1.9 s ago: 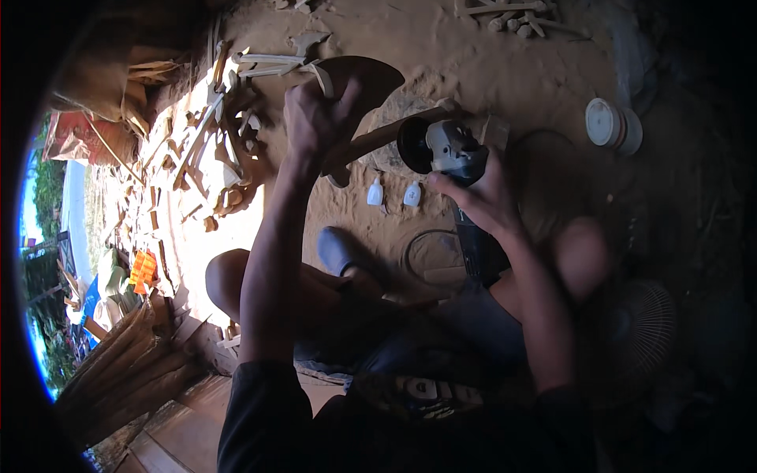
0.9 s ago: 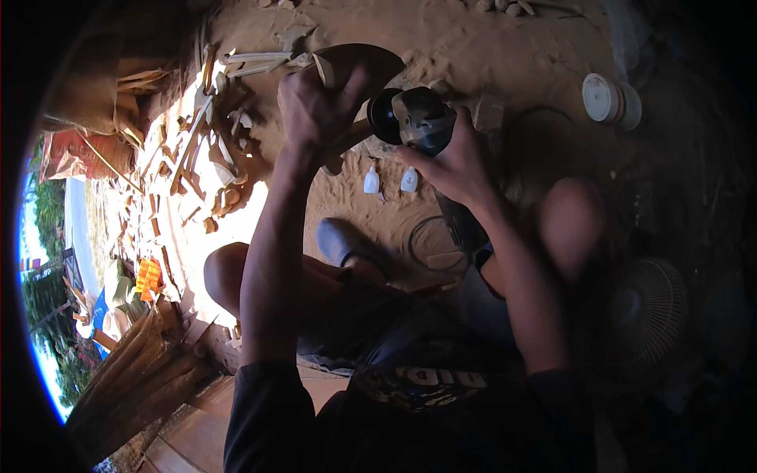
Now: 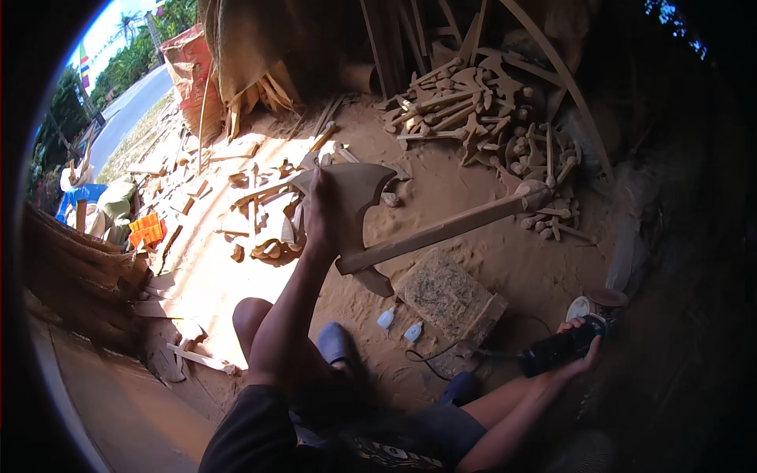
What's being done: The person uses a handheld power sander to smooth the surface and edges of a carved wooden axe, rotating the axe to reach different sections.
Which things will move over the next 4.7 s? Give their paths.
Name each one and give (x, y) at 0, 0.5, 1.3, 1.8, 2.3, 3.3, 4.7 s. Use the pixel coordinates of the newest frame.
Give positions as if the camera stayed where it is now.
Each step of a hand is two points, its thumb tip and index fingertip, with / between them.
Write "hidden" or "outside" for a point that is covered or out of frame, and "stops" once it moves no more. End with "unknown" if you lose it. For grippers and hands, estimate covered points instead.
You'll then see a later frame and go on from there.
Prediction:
angle grinder sander: (568, 343) (589, 367) (554, 375) (571, 377) (586, 379) (574, 390) (475, 329)
carved wooden axe: (396, 231) (392, 210) (262, 223) (249, 230) stops
carved wooden axe: (196, 357) (196, 357) (196, 357) (196, 358) (246, 374) (238, 341) (452, 292)
left hand: (317, 173)/(333, 172) (279, 177)/(312, 165) (218, 241)/(230, 248) (213, 357)/(214, 366) (268, 375)/(270, 378) (238, 323)/(231, 313) (449, 253)/(443, 250)
right hand: (602, 336)/(585, 319) (617, 373)/(613, 348) (591, 355)/(592, 338) (584, 363)/(583, 347) (621, 390)/(620, 364) (614, 395)/(602, 368) (460, 338)/(498, 318)

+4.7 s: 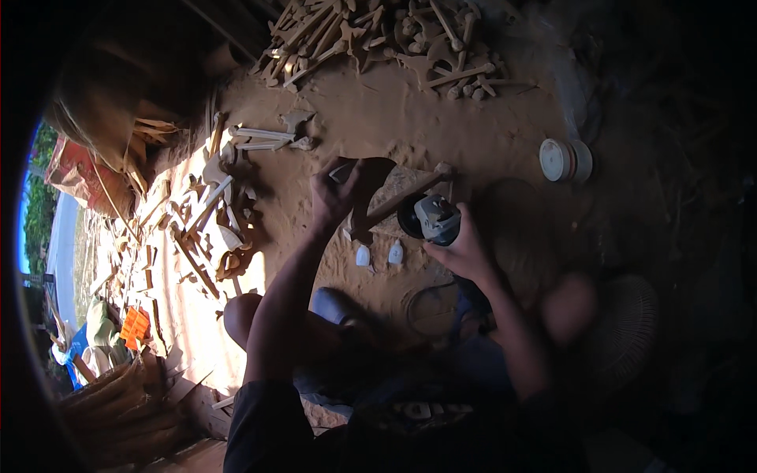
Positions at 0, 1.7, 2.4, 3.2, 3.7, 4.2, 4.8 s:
angle grinder sander: (439, 225) (399, 256) (395, 257) (400, 252) (404, 242) (406, 236) (408, 217)
left hand: (362, 163)/(357, 164) (364, 192)/(361, 182) (365, 193)/(360, 183) (364, 193)/(356, 182) stops
right hand: (429, 242)/(458, 200) (399, 275)/(415, 237) (396, 279)/(411, 239) (398, 273)/(416, 234) (400, 264)/(421, 228) (400, 257)/(423, 223) (404, 236)/(427, 202)

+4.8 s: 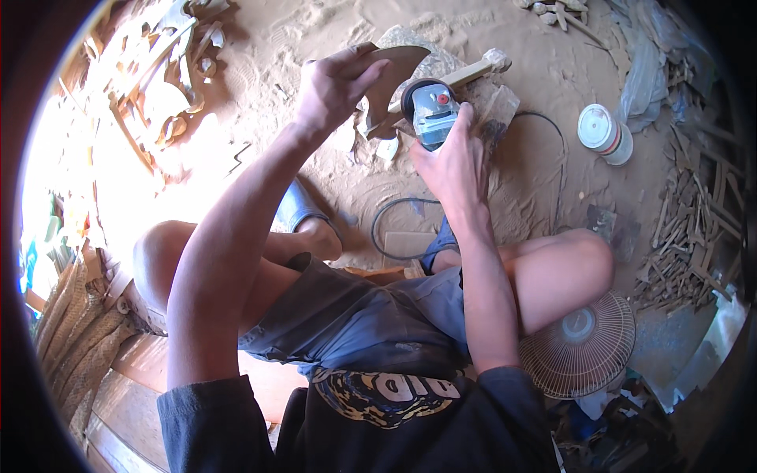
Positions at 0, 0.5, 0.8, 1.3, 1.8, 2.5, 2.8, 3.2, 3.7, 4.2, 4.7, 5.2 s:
angle grinder sander: (435, 119) (448, 106) (458, 101) (480, 101) (463, 97) (487, 119) (447, 121) (411, 119) (398, 116) (402, 107) (412, 97) (430, 81)
carved wooden axe: (396, 101) (402, 97) (404, 95) (396, 95) (398, 93) (398, 103) (392, 98) (370, 92) (367, 88) (370, 89) (380, 97) (387, 99)
left hand: (382, 71)/(369, 50) (379, 71)/(366, 50) (381, 69)/(369, 51) (357, 56)/(346, 45) (360, 58)/(348, 47) (333, 60)/(328, 74) (330, 58)/(326, 74) (328, 65)/(332, 80) stops
right hand: (421, 144)/(469, 110) (433, 129)/(480, 101) (442, 122)/(488, 96) (463, 116)/(508, 98) (448, 116)/(492, 90) (461, 136)/(512, 111) (427, 149)/(476, 104) (406, 155)/(441, 95) (398, 155)/(427, 92) (402, 146)/(432, 85) (408, 133)/(439, 75) (417, 115)/(453, 64)

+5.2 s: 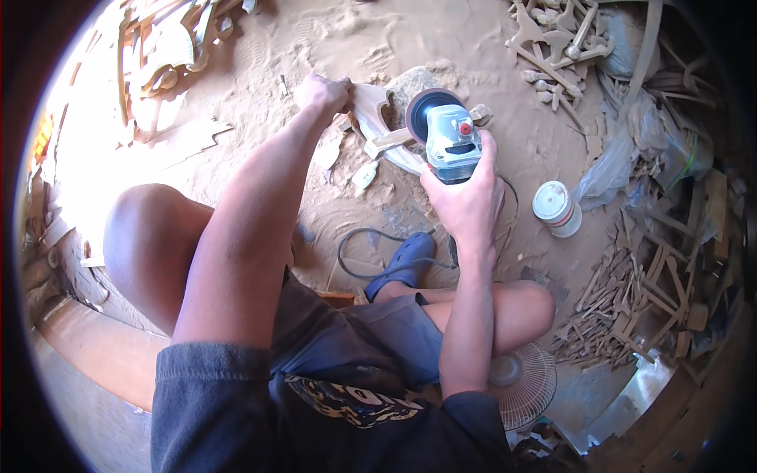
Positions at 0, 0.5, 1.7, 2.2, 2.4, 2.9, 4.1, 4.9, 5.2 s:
angle grinder sander: (451, 142) (461, 140) (475, 142) (501, 150) (512, 169) (457, 155) (539, 201) (544, 217) (531, 210)
carved wooden axe: (388, 134) (391, 133) (390, 137) (387, 138) (390, 137) (372, 133) (400, 122) (412, 159) (391, 160)
left hand: (353, 80)/(345, 96) (348, 82)/(341, 101) (348, 78)/(339, 98) (346, 82)/(333, 101) (342, 77)/(325, 92) (337, 78)/(321, 93) (369, 74)/(349, 63) (379, 183)/(384, 179) (369, 225)/(363, 204)
right hand: (429, 168)/(476, 134) (436, 163)/(482, 134) (454, 157)/(501, 142) (479, 163)/(524, 159) (488, 176)/(532, 173) (437, 174)/(482, 153) (519, 203)/(555, 203) (524, 222)/(560, 218) (504, 214)/(547, 207)

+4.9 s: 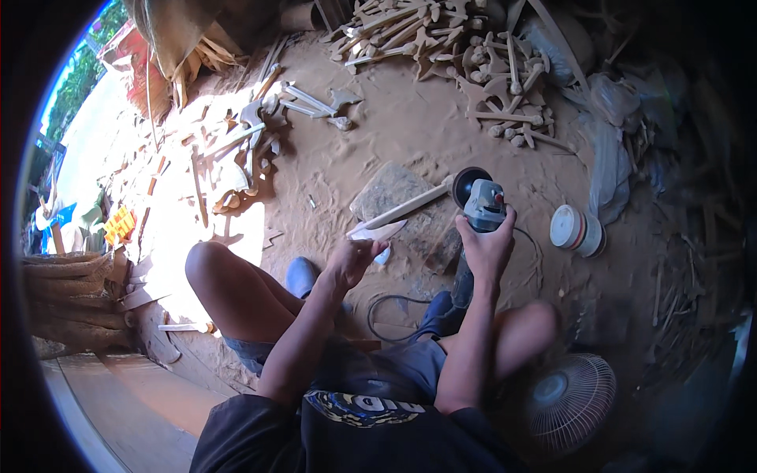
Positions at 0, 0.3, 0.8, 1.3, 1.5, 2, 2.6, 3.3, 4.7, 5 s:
angle grinder sander: (483, 209) (468, 209) (364, 217) (347, 229) (348, 227) (352, 224) (364, 218) (387, 213) stops
carved wooden axe: (390, 220) (385, 230) (368, 238) (372, 256) (373, 255) (373, 252) (365, 242) (368, 238) (377, 239) (374, 239)
left hand: (371, 241)/(378, 241) (378, 279)/(378, 270) (399, 269)/(392, 268) (395, 272)/(394, 268) (396, 268)/(396, 267) (399, 267)/(396, 270) (395, 268)/(396, 266) (394, 266)/(393, 265) (384, 279)/(374, 270) (384, 277)/(374, 277)
right hand: (463, 218)/(503, 205) (445, 221)/(484, 202) (374, 239)/(377, 195) (356, 247)/(355, 207) (356, 245)/(356, 207) (358, 244)/(359, 206) (369, 238)/(373, 200) (388, 233)/(397, 196) (392, 229)/(408, 194) (388, 231)/(405, 194)

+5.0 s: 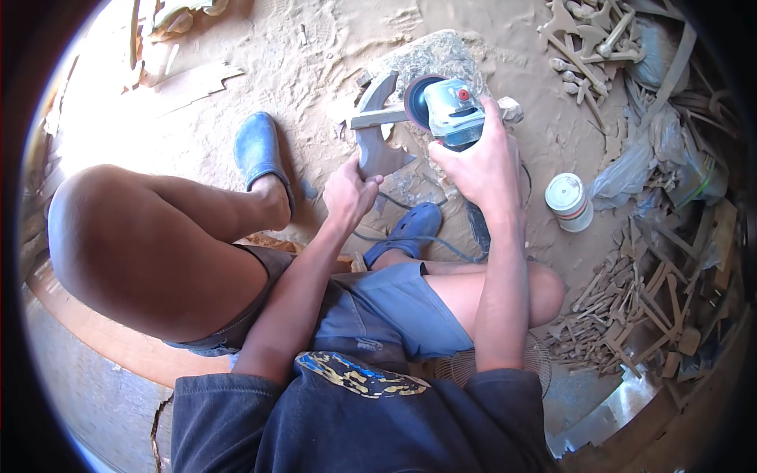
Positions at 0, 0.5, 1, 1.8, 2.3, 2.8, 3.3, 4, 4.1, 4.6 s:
angle grinder sander: (454, 116) (457, 122) (486, 114) (517, 135) (499, 130) (497, 132) (490, 133) (468, 126) (471, 127) hidden
carved wooden axe: (386, 122) (385, 120) (395, 116) (415, 96) (411, 97) (412, 102) (407, 103) (404, 116) (406, 114) (406, 106)
left hand: (382, 178)/(366, 170) (375, 178)/(366, 160) (379, 178)/(362, 173) (397, 155)/(390, 129) (388, 145)/(388, 112) (391, 146)/(398, 122) (388, 144)/(390, 122) (391, 145)/(394, 130) (388, 146)/(394, 131) (383, 147)/(389, 127)
right hand: (441, 147)/(482, 103) (445, 146)/(483, 106) (471, 138)/(512, 106) (497, 157)/(542, 128) (481, 151)/(520, 119) (479, 152)/(514, 120) (465, 162)/(524, 124) (450, 160)/(509, 111) (452, 160)/(509, 115) unknown

